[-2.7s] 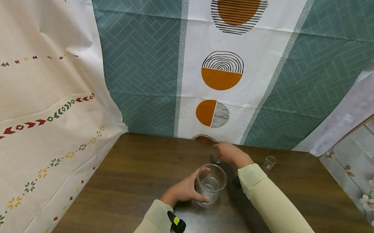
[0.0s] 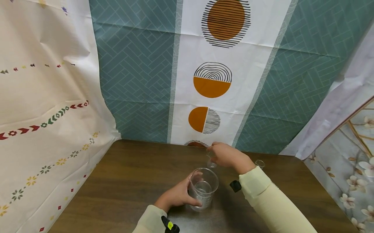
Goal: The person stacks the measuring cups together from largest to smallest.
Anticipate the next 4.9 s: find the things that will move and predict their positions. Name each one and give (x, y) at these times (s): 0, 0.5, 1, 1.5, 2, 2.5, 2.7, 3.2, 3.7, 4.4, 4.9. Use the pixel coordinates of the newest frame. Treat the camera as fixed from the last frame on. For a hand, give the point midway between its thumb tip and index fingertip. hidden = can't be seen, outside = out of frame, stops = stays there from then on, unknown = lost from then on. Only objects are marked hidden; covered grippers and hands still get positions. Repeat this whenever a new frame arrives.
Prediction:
small clear glass measuring cup: (212, 159) (212, 159) (210, 160) (210, 160) (208, 162) (206, 164) (206, 164) (206, 168) (206, 170) (205, 174) (205, 176)
right hand: (207, 157) (207, 157) (205, 157) (205, 158) (204, 159) (202, 160) (201, 162) (202, 165) (203, 167) (201, 170) (200, 172)

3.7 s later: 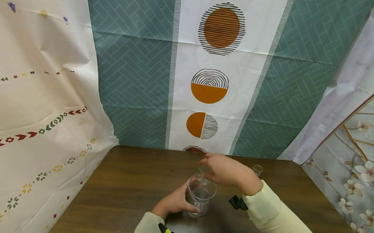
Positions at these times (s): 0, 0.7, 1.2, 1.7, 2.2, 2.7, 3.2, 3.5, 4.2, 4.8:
small clear glass measuring cup: (205, 175) (203, 179) (204, 181) (204, 182) (203, 183) (203, 184) (203, 185) (203, 185) (201, 188) (200, 190)
right hand: (201, 172) (199, 175) (198, 177) (198, 178) (197, 180) (197, 181) (197, 182) (197, 183) (196, 185) (195, 187)

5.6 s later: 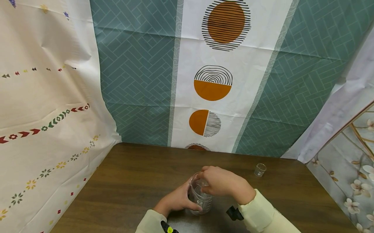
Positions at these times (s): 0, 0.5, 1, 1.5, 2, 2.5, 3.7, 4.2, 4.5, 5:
small clear glass measuring cup: (202, 189) (202, 191) (202, 192) (201, 193) (201, 194) (201, 194) (200, 196) stops

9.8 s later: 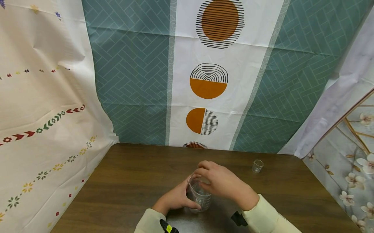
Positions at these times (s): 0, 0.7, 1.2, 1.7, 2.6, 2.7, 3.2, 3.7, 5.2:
right hand: (195, 181) (198, 176) (200, 173) (203, 171) (207, 166) (208, 166) (210, 164) (212, 163) (217, 158)

